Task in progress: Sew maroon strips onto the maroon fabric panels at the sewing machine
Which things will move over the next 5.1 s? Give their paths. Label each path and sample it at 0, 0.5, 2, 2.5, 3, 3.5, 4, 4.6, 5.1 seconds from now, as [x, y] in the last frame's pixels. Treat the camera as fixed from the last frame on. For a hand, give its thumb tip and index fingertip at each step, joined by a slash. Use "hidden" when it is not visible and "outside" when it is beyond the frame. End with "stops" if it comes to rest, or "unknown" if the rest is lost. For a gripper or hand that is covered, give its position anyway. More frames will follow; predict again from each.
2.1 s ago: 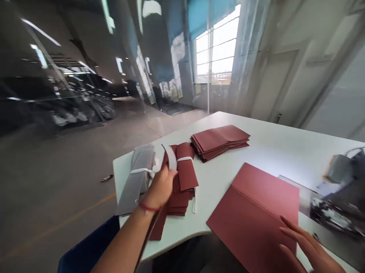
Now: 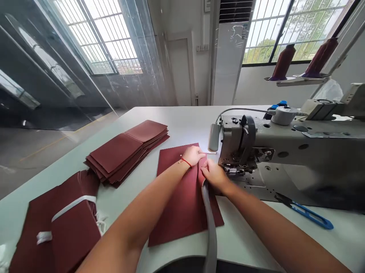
maroon fabric panel: [182, 191] [179, 218] [174, 222] [177, 219] [186, 221] [188, 224] [189, 225] [190, 227] [192, 225]
maroon strip with grey backing: [208, 205] [197, 234] [202, 217] [203, 215] [212, 223] [216, 222] [219, 222] stops
left hand: [205, 155]/[203, 159] [210, 186]/[209, 191] [207, 177]/[211, 173] [212, 172]/[211, 172] [221, 174]/[219, 175] [222, 179]/[224, 176] [222, 179]/[225, 174] stops
right hand: [200, 166]/[202, 169] [206, 233]/[207, 242] [215, 212]/[215, 215] [219, 206]/[213, 204] [231, 221]/[220, 214] [233, 219]/[223, 215] [234, 222]/[225, 216] [237, 221]/[224, 213] [237, 218]/[224, 210]

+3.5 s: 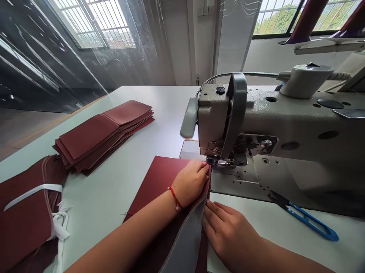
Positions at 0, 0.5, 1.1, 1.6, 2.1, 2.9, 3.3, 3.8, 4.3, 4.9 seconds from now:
maroon fabric panel: [165, 218] [166, 221] [168, 223] [170, 220] [170, 218] [167, 215] [166, 214] [166, 217] [165, 209] [164, 208]
maroon strip with grey backing: [190, 226] [193, 226] [195, 227] [196, 225] [197, 226] [198, 216] [198, 215] [200, 231] [201, 238] [194, 237]
left hand: [206, 174]/[210, 170] [206, 174]/[211, 168] [206, 176]/[211, 170] [207, 174]/[212, 167] [207, 174]/[211, 169] [207, 172]/[210, 172] [207, 172]/[210, 170] [201, 210]/[216, 211] [202, 231]/[215, 228] [191, 236]/[206, 226]
right hand: [210, 226]/[200, 218] [211, 229]/[202, 218] [215, 229]/[202, 216] [215, 225]/[202, 213] [214, 223]/[202, 214] [211, 221]/[200, 214] [211, 222]/[200, 214] [216, 266]/[201, 257] [216, 262]/[202, 263] outside

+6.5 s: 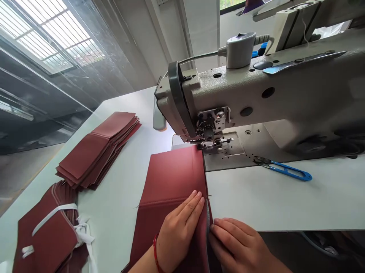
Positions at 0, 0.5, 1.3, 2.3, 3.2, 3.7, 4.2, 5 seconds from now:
maroon fabric panel: [172, 202] [172, 203] [172, 204] [170, 206] [172, 205] [171, 204] [172, 187] [174, 168]
maroon strip with grey backing: [202, 206] [203, 206] [205, 206] [202, 206] [205, 209] [203, 203] [203, 188] [201, 170]
left hand: [193, 215]/[205, 201] [195, 215]/[205, 201] [196, 215]/[207, 202] [191, 173]/[189, 179] [195, 179]/[195, 185] [194, 181]/[196, 164] [196, 165]/[194, 150] [193, 145]/[193, 135]
right hand: [223, 242]/[211, 239] [222, 243]/[214, 248] [222, 241]/[215, 248] [220, 218]/[202, 208] [214, 220]/[204, 205] [220, 217]/[202, 207] [214, 193]/[201, 186] [210, 168]/[198, 163]

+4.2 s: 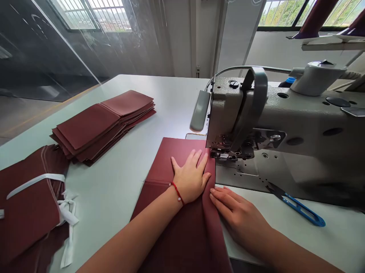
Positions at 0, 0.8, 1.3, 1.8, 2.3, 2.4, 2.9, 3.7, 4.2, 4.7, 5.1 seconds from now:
maroon fabric panel: [178, 188] [183, 168] [185, 160] [184, 159] [186, 163] [186, 163] [186, 164] [188, 165] [183, 162] [187, 163] [185, 159]
maroon strip with grey backing: [211, 199] [211, 179] [212, 167] [212, 168] [213, 172] [213, 172] [213, 172] [215, 172] [212, 170] [213, 170] [212, 166]
left hand: [207, 172]/[208, 156] [208, 150]/[210, 140] [205, 139]/[209, 132] [211, 223]/[213, 200] [208, 209]/[209, 211] [208, 209]/[210, 210] [213, 219]/[218, 219] [207, 235]/[217, 232] [212, 183]/[215, 168] [215, 200]/[218, 171] [216, 206]/[216, 174]
right hand: [223, 208]/[209, 196] [222, 180]/[210, 170] [223, 171]/[211, 160] [232, 214]/[215, 201] [235, 221]/[214, 211] [234, 222]/[215, 214] [226, 228]/[215, 224] [224, 234]/[213, 223] [227, 231]/[213, 224] [229, 231]/[213, 224] [224, 233]/[211, 222]

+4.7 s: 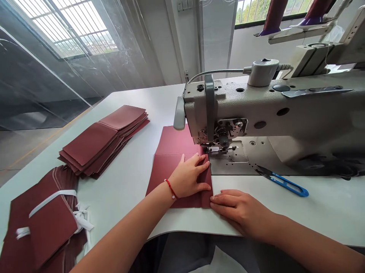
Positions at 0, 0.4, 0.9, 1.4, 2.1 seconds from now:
maroon fabric panel: [181, 161] [179, 158] [180, 150] [178, 141] [179, 136]
maroon strip with grey backing: [205, 164] [204, 160] [203, 154] [203, 152] [203, 151]
left hand: [211, 190]/[211, 164] [212, 194]/[210, 167] [210, 181]/[206, 156] [207, 165]/[205, 149] [204, 166]/[204, 170]
right hand: [223, 212]/[209, 209] [220, 216]/[208, 208] [218, 196]/[206, 192] [214, 178]/[205, 177] [214, 170]/[205, 167]

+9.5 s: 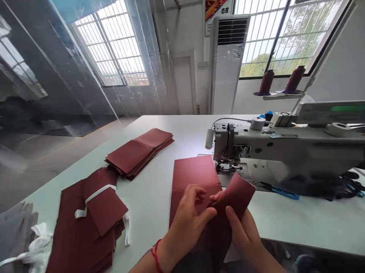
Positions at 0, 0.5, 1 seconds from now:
maroon strip with grey backing: [228, 212] [233, 234] [238, 245]
left hand: [220, 212]/[215, 196] [253, 229]/[248, 227] [259, 237]/[255, 229]
right hand: [222, 208]/[213, 199] [240, 237]/[236, 249] [242, 246]/[241, 258]

